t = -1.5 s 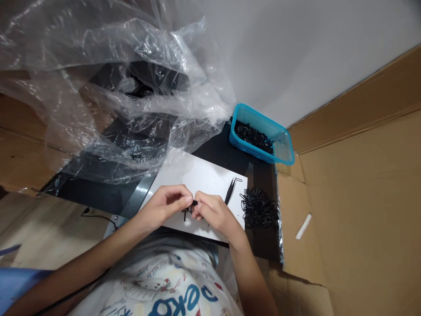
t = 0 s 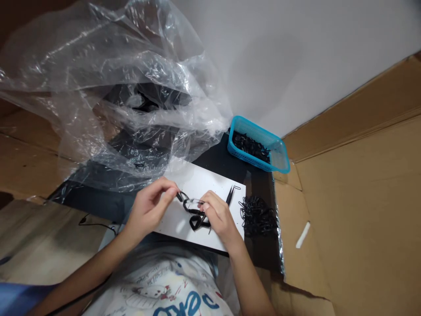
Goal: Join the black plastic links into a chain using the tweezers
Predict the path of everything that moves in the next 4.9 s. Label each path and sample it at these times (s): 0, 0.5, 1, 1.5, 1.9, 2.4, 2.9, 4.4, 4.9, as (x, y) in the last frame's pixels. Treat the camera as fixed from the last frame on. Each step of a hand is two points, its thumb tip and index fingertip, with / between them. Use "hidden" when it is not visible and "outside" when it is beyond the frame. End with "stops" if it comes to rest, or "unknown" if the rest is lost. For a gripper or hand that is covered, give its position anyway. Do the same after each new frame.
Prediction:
cluster of black plastic links: (195, 212) (200, 210) (199, 211) (199, 211) (199, 211) (199, 211) (200, 199) (196, 205) (196, 210)
left hand: (176, 190)/(178, 196) (198, 214)/(202, 211) (199, 210)/(200, 199) (151, 199)/(158, 195) (113, 209)/(123, 201) (170, 234)/(171, 229) (215, 195)/(209, 199) (212, 196)/(210, 189) (208, 195)/(209, 191)
right hand: (206, 204)/(201, 214) (213, 219)/(204, 226) (253, 212)/(250, 212) (307, 210)/(312, 209) (274, 247)/(275, 247) (272, 247)/(273, 243) (223, 189)/(218, 195) (211, 200)/(211, 206) (209, 201)/(205, 207)

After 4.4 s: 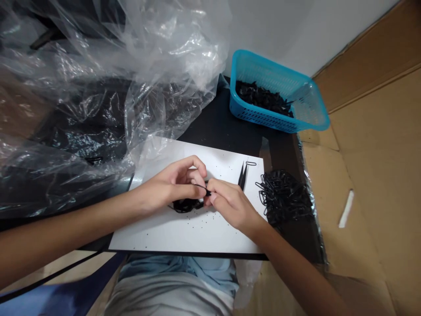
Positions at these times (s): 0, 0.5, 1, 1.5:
left hand: (209, 193)/(205, 180) (201, 194)/(204, 182) (212, 196)/(205, 188) (204, 168)/(198, 169)
right hand: (210, 195)/(212, 205) (207, 197)/(201, 207) (210, 188)/(212, 200) (214, 180)/(207, 175)

